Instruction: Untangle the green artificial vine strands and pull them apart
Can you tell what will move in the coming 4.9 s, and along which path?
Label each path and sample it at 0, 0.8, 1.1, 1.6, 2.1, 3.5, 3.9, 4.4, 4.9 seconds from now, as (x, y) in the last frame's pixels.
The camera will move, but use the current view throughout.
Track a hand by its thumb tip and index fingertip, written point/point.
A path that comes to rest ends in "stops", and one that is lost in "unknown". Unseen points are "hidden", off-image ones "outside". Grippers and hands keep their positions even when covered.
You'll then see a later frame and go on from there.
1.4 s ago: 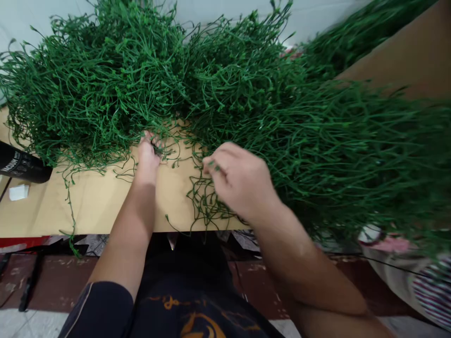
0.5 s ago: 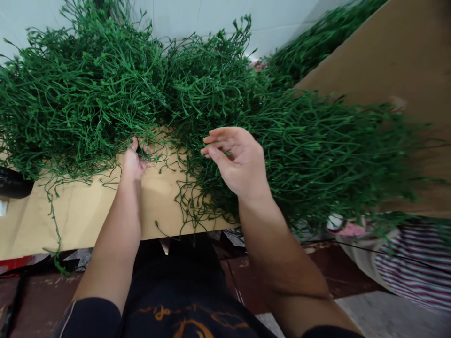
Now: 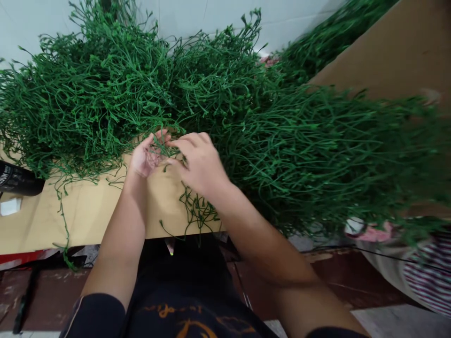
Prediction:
small tangle of green vine strands: (162, 146) (168, 141) (175, 140) (177, 138) (162, 161) (163, 163) (169, 161) (160, 159) (160, 160)
green vine sprig: hidden hidden hidden hidden hidden hidden (174, 190) (280, 147) hidden
left hand: (153, 135)/(164, 132) (143, 127)/(152, 137) (168, 138)/(175, 150) (162, 133)/(173, 147) (171, 136)/(177, 142) (165, 139)/(169, 142) (168, 141)/(166, 144) (162, 139)/(162, 143) (164, 137)/(173, 139)
right hand: (172, 158)/(171, 146) (183, 137)/(183, 138) (187, 131)/(183, 133) (203, 121)/(195, 124) (172, 164)/(163, 161) (162, 172)/(157, 168) (169, 180)/(171, 184) (254, 155)/(243, 179) (224, 165)/(266, 111)

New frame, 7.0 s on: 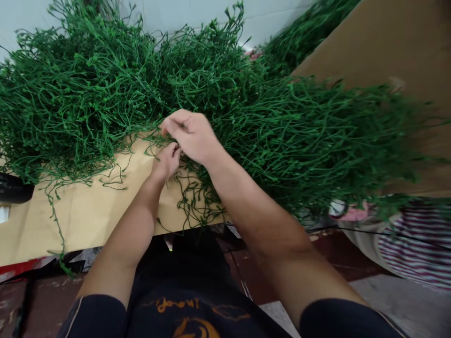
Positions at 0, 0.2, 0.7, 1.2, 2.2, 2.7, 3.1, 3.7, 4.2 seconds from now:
small tangle of green vine strands: (171, 148) (169, 148) (164, 149) (148, 152) (173, 159) (172, 157) (172, 145) (169, 143) (158, 152)
left hand: (180, 150)/(179, 154) (182, 148)/(179, 150) (158, 132)/(171, 134) (142, 133)/(147, 139) (175, 147)/(177, 150) (178, 159)/(178, 163) (176, 146)/(169, 144) (165, 133)/(162, 142) unknown
right hand: (158, 125)/(161, 140) (179, 119)/(176, 139) (180, 151)/(180, 163) (146, 207)/(147, 212) unknown

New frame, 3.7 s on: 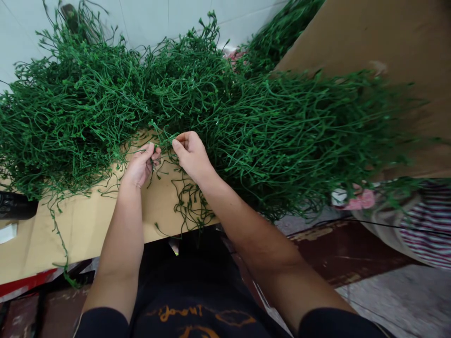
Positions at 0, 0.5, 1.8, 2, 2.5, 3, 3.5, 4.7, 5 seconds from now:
small tangle of green vine strands: (159, 150) (148, 160) (148, 157) (148, 157) (164, 165) (165, 168) (166, 166) (159, 164) (158, 164)
green vine sprig: hidden hidden (199, 148) (198, 149) (178, 157) (170, 154) (171, 152) hidden hidden
right hand: (171, 142)/(176, 142) (156, 168)/(166, 177) (201, 161)/(199, 170) (205, 159)/(197, 172) (182, 142)/(191, 167) (172, 155)/(175, 167) (172, 155)/(188, 170) unknown

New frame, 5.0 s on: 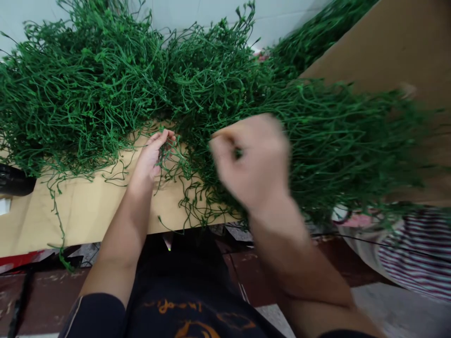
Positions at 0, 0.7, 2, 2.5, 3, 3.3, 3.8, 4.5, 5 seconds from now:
small tangle of green vine strands: (169, 155) (181, 150) (183, 155) (171, 146) (167, 149) (162, 161) (162, 163) (162, 165) (165, 164)
green vine sprig: hidden hidden (212, 137) (212, 140) (212, 148) (210, 166) (210, 171) (224, 142) (248, 120)
left hand: (167, 128)/(171, 135) (166, 125)/(184, 134) (178, 138)/(174, 146) (155, 121)/(157, 134) (148, 127)/(150, 132) (142, 131)/(143, 133) unknown
right hand: (217, 141)/(213, 146) (191, 131)/(192, 135) (194, 123)/(188, 138) (207, 124)/(185, 140) (199, 135)/(189, 148) (196, 148)/(190, 163) (190, 156)/(177, 169) (215, 131)/(201, 154) (250, 103)/(234, 125)

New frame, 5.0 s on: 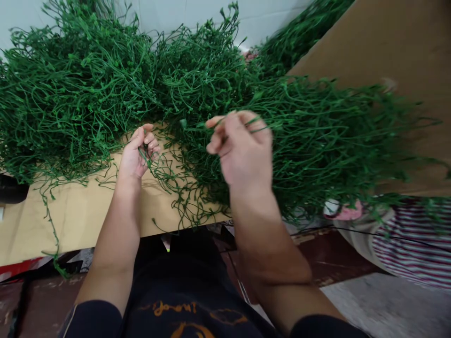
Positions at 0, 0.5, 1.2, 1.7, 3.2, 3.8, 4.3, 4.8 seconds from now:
small tangle of green vine strands: (158, 166) (157, 167) (153, 163) (153, 164) (160, 165) (168, 163) (172, 155) (163, 154)
green vine sprig: (233, 122) (262, 146) hidden hidden hidden hidden hidden hidden
left hand: (142, 126)/(150, 125) (135, 128)/(142, 123) (133, 130)/(139, 127) (131, 129)/(134, 123) (138, 124)/(155, 121) (170, 141)/(168, 139) (137, 122)/(134, 133) (133, 121)/(131, 133)
right hand: (233, 105)/(220, 127) (224, 136)/(233, 100) (154, 159)/(155, 158) (153, 162)/(158, 166) (151, 153)/(157, 155) (158, 149)/(169, 150) (181, 127)/(186, 142) (314, 67)/(308, 50)

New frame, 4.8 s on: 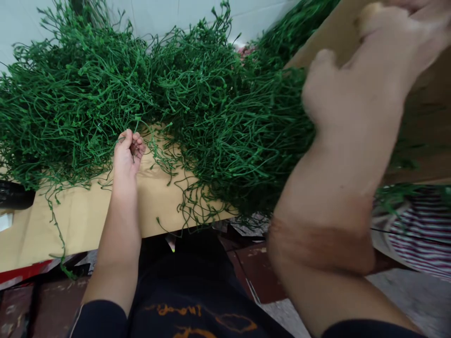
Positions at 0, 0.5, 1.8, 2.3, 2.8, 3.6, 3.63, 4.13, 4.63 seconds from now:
small tangle of green vine strands: (162, 155) (161, 157) (166, 152) (168, 158) (173, 166) (177, 179) stops
left hand: (131, 124)/(130, 136) (129, 123)/(138, 126) (167, 142)/(166, 137) (163, 147)/(161, 151) (166, 160)/(159, 175) (141, 155)/(142, 166) (140, 156)/(141, 165) (145, 164)/(148, 167) (152, 170)/(152, 180)
right hand: (304, 62)/(298, 45) (159, 144)/(160, 147) (163, 121)/(169, 129) (167, 125)/(174, 132) (160, 131)/(169, 138) (155, 124)/(157, 141) (154, 126)/(155, 142) (147, 137)/(152, 148) (146, 144)/(151, 152)

